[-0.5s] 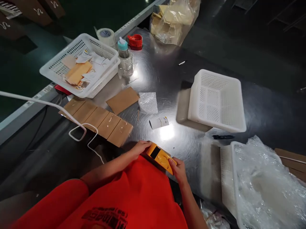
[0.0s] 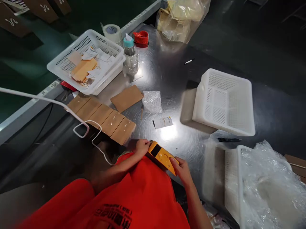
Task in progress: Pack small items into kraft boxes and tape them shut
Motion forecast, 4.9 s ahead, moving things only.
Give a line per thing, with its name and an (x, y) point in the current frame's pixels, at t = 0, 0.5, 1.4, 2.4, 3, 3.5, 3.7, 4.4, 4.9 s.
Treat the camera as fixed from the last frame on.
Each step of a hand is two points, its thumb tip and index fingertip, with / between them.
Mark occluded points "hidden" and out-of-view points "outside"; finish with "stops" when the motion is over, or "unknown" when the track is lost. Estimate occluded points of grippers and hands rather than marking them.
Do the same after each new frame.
yellow and black tape dispenser: (163, 158) (165, 158) (165, 158) (166, 159) (181, 175) (179, 173) (179, 174) (186, 182) (161, 150)
small brown kraft box: (154, 156) (155, 157) (156, 157) (156, 157) (156, 150) (159, 152) (159, 154) (160, 155) (143, 140)
left hand: (149, 142)/(150, 145) (147, 141)/(147, 144) (151, 144)/(149, 142) (153, 158)/(157, 137) (151, 156)/(160, 143) (154, 161)/(165, 145) (164, 171)/(172, 154) (165, 169)/(169, 155) (141, 150)/(146, 126)
right hand: (171, 158)/(172, 167) (172, 158)/(176, 168) (174, 160)/(179, 170) (174, 160)/(178, 171) (186, 174)/(188, 185) (185, 174)/(186, 184) (184, 173)/(187, 185) (190, 182)/(192, 192) (167, 149)/(172, 156)

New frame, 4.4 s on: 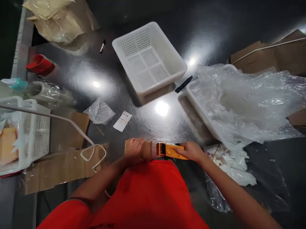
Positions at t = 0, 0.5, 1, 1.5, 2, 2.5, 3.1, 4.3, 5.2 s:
yellow and black tape dispenser: (172, 151) (126, 150) (136, 146) (144, 146) (159, 141) (180, 139) (134, 148) (148, 129) (176, 130)
small brown kraft box: (138, 149) (110, 155) (136, 143) (138, 142) (138, 144) (137, 144) (117, 153) (133, 146) (122, 150)
left hand: (149, 157)/(147, 142) (117, 163)/(101, 143) (133, 155)/(128, 139) (136, 152)/(134, 136) (143, 152)/(142, 133) (146, 150)/(146, 134) (124, 163)/(115, 140) (139, 158)/(128, 134) (98, 152)/(90, 144)
right hand: (173, 148)/(181, 153) (132, 144)/(142, 145) (142, 141)/(150, 143) (148, 141)/(157, 143) (161, 137)/(169, 140) (180, 136)/(186, 139) (138, 142)/(148, 144) (150, 141)/(155, 141) (120, 145)/(125, 139)

